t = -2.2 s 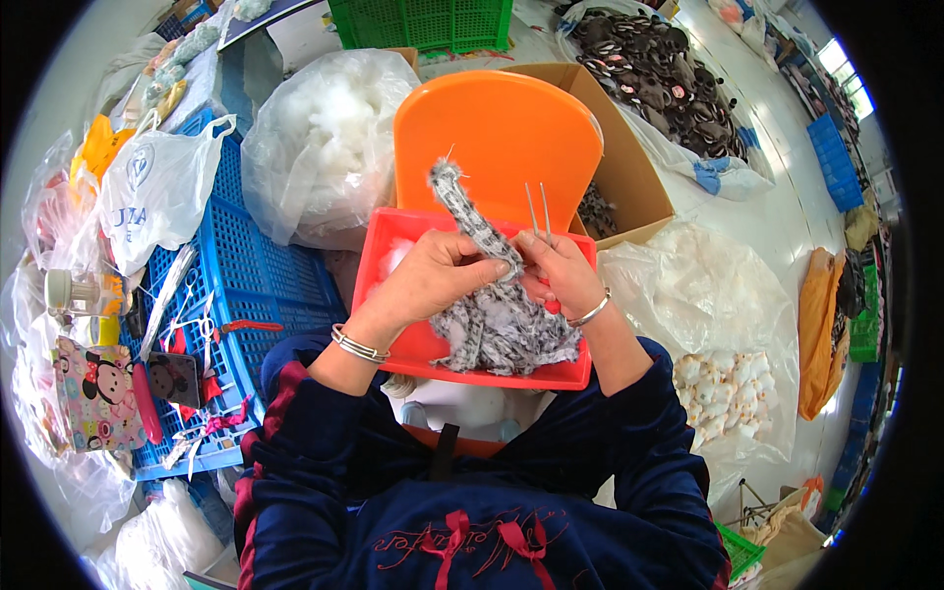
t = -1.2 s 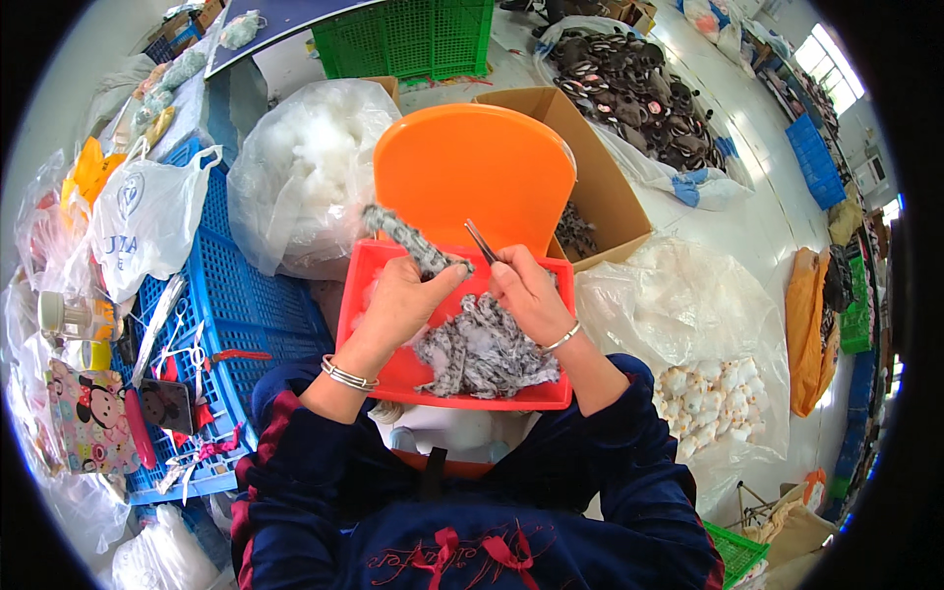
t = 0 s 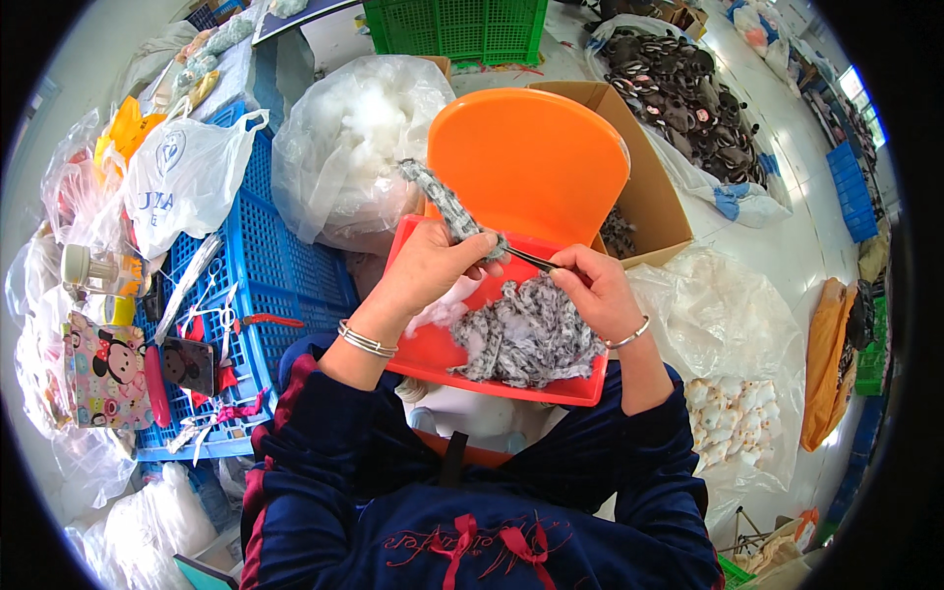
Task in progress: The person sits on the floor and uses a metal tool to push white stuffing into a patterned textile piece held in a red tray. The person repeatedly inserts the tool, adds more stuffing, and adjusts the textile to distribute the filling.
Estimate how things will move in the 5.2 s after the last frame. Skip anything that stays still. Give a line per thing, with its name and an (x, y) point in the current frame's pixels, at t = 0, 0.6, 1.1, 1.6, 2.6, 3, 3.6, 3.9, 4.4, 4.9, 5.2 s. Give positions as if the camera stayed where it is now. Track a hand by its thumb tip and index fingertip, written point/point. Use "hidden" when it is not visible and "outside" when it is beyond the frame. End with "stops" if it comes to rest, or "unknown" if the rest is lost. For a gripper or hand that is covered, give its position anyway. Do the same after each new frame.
metal tweezers: (531, 260) (535, 261) (528, 275) (525, 264) (522, 280) (528, 273) (525, 272) (527, 272) (526, 270) (520, 264) (527, 252)
grey patterned fabric tube: (450, 206) (451, 204) (463, 213) (445, 204) (466, 222) (463, 220) (466, 207) (469, 220) (486, 213) (474, 204) (474, 202)
left hand: (490, 235)/(500, 244) (491, 248)/(478, 262) (499, 261)/(481, 278) (480, 250)/(460, 273) (503, 263)/(493, 282) (499, 251)/(496, 269) (486, 248)/(480, 259) (490, 246)/(477, 263) (516, 248)/(509, 272) (506, 237)/(503, 265) (502, 229)/(500, 255)
right hand: (554, 274)/(555, 270) (556, 274)/(558, 271) (551, 284)/(553, 283) (544, 278)/(545, 277) (536, 292)/(539, 293) (542, 287)/(543, 286) (544, 289)/(547, 285) (544, 289)/(548, 284) (529, 282)/(526, 285) (529, 277)/(527, 280) (534, 267)/(533, 268)

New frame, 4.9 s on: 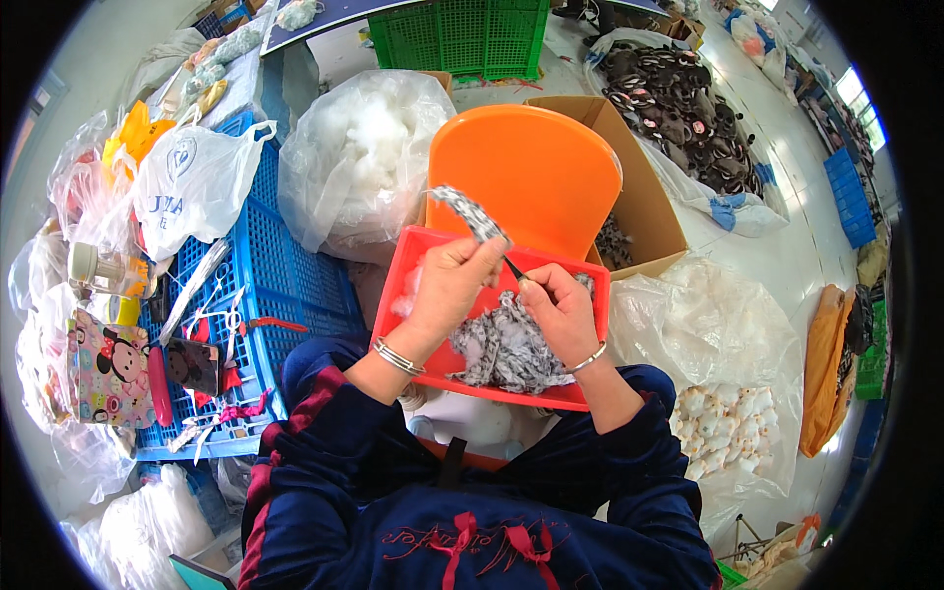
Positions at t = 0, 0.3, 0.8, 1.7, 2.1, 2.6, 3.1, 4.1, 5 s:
metal tweezers: (518, 273) (524, 262) (488, 278) (541, 257) (579, 242) (555, 245) (542, 262) (533, 268) (528, 275)
grey patterned fabric tube: (474, 215) (474, 213) (414, 183) (496, 287) (486, 253) (469, 225) (472, 225) (457, 215) (472, 234)
large clump of white stuffing: (413, 289) (413, 289) (413, 289) (495, 338) (452, 343) stops
small tuft of white stuffing: hidden hidden hidden (527, 294) (545, 280) (509, 250) (510, 255) (505, 258) (512, 271)
left hand: (504, 246)/(501, 273) (500, 239)/(498, 264) (440, 193)/(443, 212) (482, 319)/(463, 316) (493, 278)/(496, 288) (487, 247)/(491, 256) (492, 244)/(497, 257) (486, 231)/(481, 260) (505, 250)/(499, 279)
right hand: (526, 285)/(524, 288) (531, 276)/(529, 276) (498, 299)/(507, 286) (531, 295)/(530, 298) (558, 276)/(550, 277) (571, 268)/(570, 258) (556, 277)/(561, 276) (545, 283)/(550, 282) (531, 287)/(535, 286)

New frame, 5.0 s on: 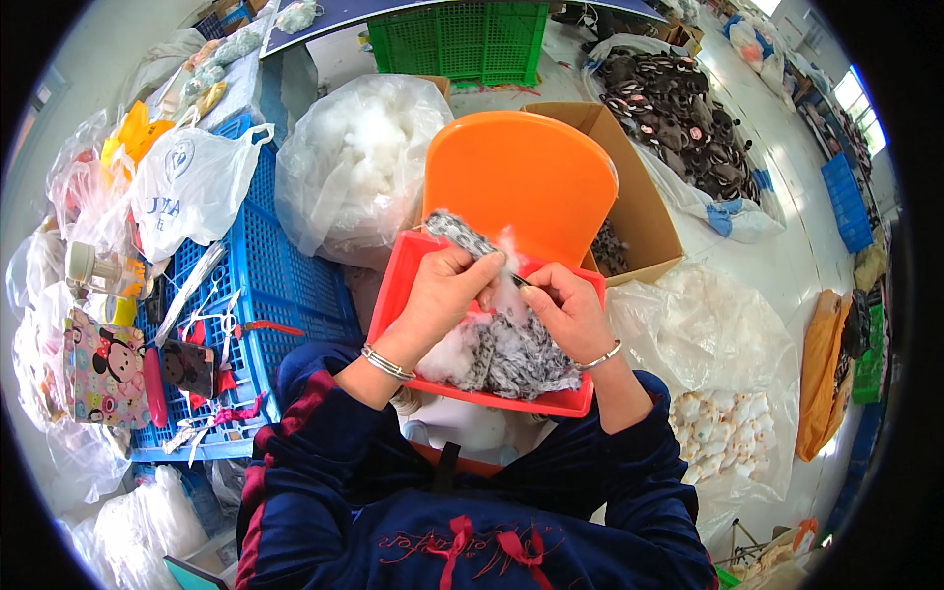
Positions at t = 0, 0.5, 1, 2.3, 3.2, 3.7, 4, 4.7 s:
metal tweezers: (522, 282) (526, 282) (530, 280) (589, 244) (630, 221) (645, 221) (695, 203) (510, 292)
grey patterned fabric tube: (466, 240) (467, 238) (488, 253) (513, 282) (568, 272) (581, 262) (663, 205) hidden
small tuft of white stuffing: (506, 277) (504, 280) (514, 296) hidden hidden hidden hidden hidden
left hand: (499, 257)/(492, 285) (496, 260)/(485, 286) (485, 245)/(483, 268) (525, 282)/(532, 301) (533, 304)/(540, 288) (519, 290)/(526, 302) (490, 259)/(497, 247) (464, 236)/(475, 233)
right hand: (525, 293)/(528, 292) (538, 294)/(544, 291) (530, 291)/(536, 292) (568, 271)/(564, 279) (601, 235)/(595, 245) (597, 244)/(598, 247) (684, 209)/(681, 219) (512, 312)/(519, 308)

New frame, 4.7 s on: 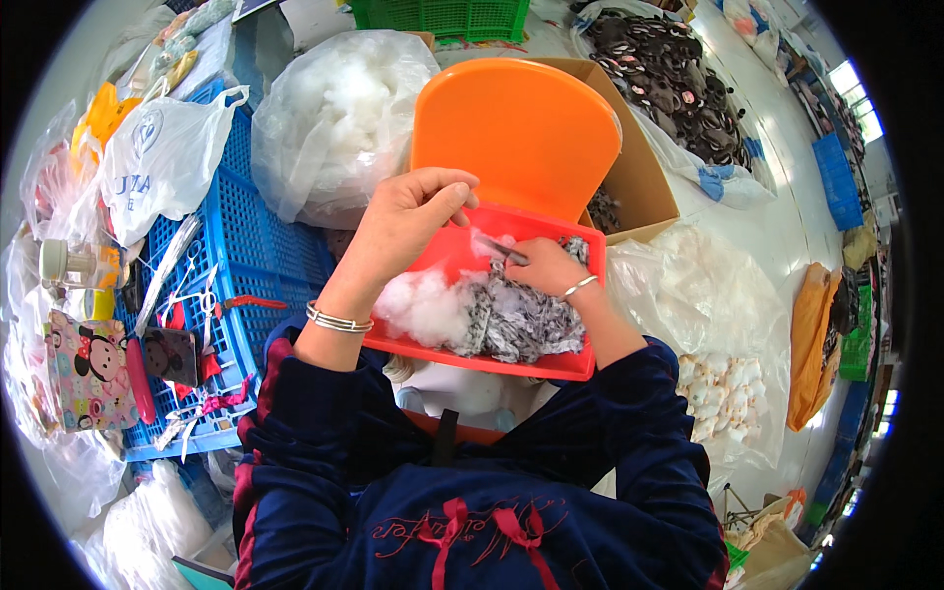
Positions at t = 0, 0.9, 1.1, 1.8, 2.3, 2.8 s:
metal tweezers: (506, 251) (508, 254) (527, 244) (584, 222) (581, 217) (601, 220)
grey patterned fabric tube: hidden hidden (510, 263) (517, 234) (499, 223) (550, 262)
left hand: (463, 189)/(474, 186) (468, 200)/(475, 195) (480, 215)/(482, 202) (473, 209)/(474, 221) (521, 235)/(522, 247) (507, 254)/(514, 239)
right hand: (508, 271)/(515, 267) (515, 279)/(519, 268) (527, 277)/(525, 275) (566, 253)/(558, 253) (557, 250)/(556, 255) (588, 254)/(579, 249)

